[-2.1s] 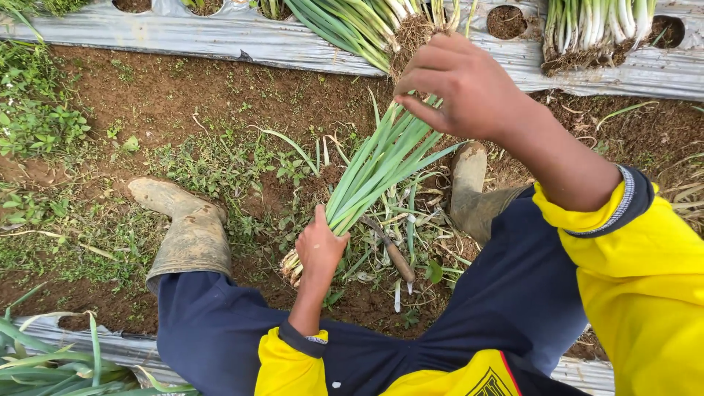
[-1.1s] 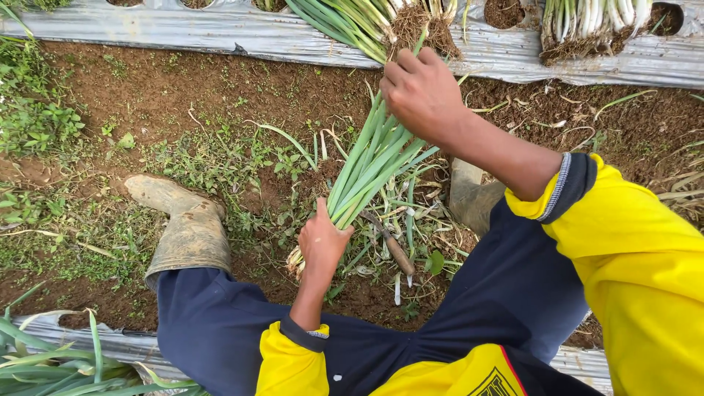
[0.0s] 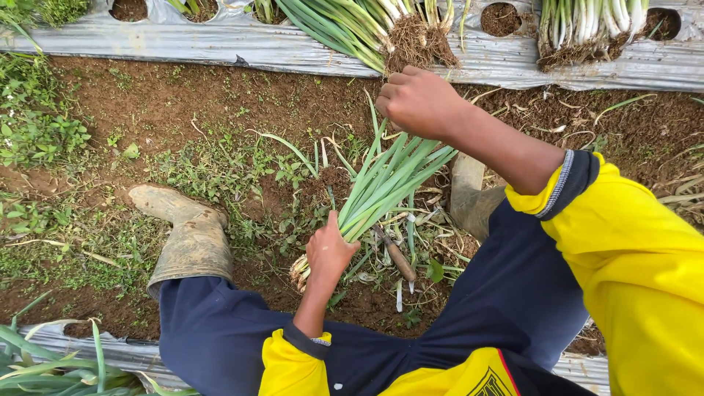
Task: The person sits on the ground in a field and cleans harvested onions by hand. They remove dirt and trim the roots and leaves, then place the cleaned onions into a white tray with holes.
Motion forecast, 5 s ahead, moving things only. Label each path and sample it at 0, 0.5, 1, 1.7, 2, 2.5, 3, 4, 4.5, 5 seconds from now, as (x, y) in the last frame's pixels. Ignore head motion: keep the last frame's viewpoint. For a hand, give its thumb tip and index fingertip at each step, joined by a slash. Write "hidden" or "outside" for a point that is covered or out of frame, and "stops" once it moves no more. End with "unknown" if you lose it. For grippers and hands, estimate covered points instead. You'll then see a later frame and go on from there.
bunch of green onions: (372, 195) (350, 178) (358, 179) (372, 185) (377, 177) (359, 171) (361, 181) (364, 173) (369, 173) (369, 170)
left hand: (352, 247)/(336, 220) (352, 238)/(340, 210) (356, 235)/(349, 214) (363, 245)/(339, 209) (371, 242)/(348, 205) (355, 237)/(341, 209) (362, 243)/(340, 213) (365, 234)/(338, 206) (364, 237)/(341, 203) (371, 232)/(345, 203)
right hand: (388, 103)/(393, 105) outside (408, 82)/(408, 77) (401, 91)/(415, 95) (407, 73)/(414, 76) (404, 48)/(403, 37) (390, 88)/(389, 83) (387, 66)/(388, 64) (399, 63)/(397, 61) (402, 61)/(400, 54)

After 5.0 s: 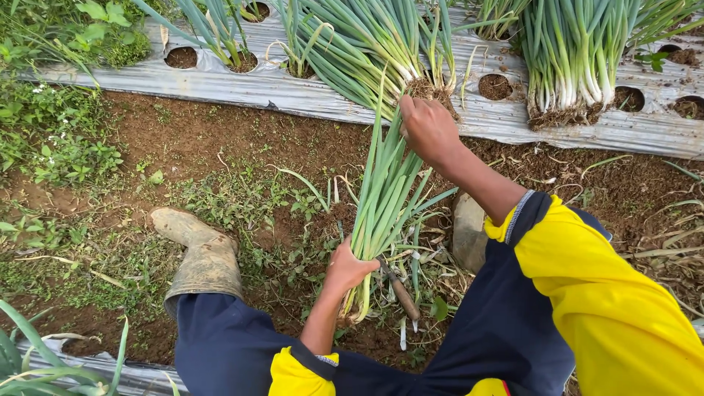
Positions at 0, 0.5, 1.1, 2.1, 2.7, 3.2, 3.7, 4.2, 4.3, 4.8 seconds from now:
bunch of green onions: (377, 209) (359, 208) (376, 220) (377, 223) (358, 217) (361, 211) (285, 172) (250, 178) (255, 178) (244, 184)
left hand: (377, 267)/(352, 239) (360, 268)/(335, 240) (366, 277)/(343, 247) (365, 278)/(344, 248) (366, 269)/(350, 249) (365, 267)/(358, 254) (345, 211)/(331, 205) (290, 198)/(309, 194) (291, 197)/(308, 193) (281, 213)/(308, 185)
right hand: (412, 119)/(410, 113) (426, 113)/(431, 112) (392, 145)/(391, 144) (408, 99)/(415, 105) (416, 132)/(409, 121) (402, 134)/(405, 128) (419, 102)/(421, 95) (349, 234)/(344, 216) (345, 232)/(340, 213) (340, 266)/(347, 206)

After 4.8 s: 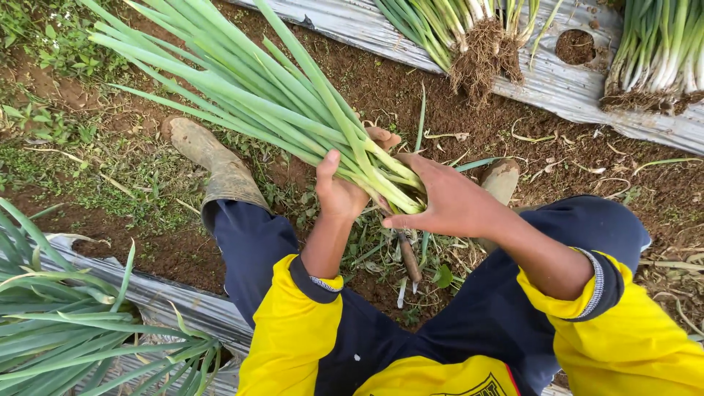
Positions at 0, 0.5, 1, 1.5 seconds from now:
bunch of green onions: (292, 110) (377, 92) (357, 104) (320, 105)
left hand: (332, 152)/(365, 126) (343, 140)/(359, 114) (368, 143)/(404, 134) (340, 140)/(373, 116)
right hand: (384, 224)/(399, 157) (381, 190)/(408, 133) (387, 196)/(397, 163) (403, 198)/(402, 186)

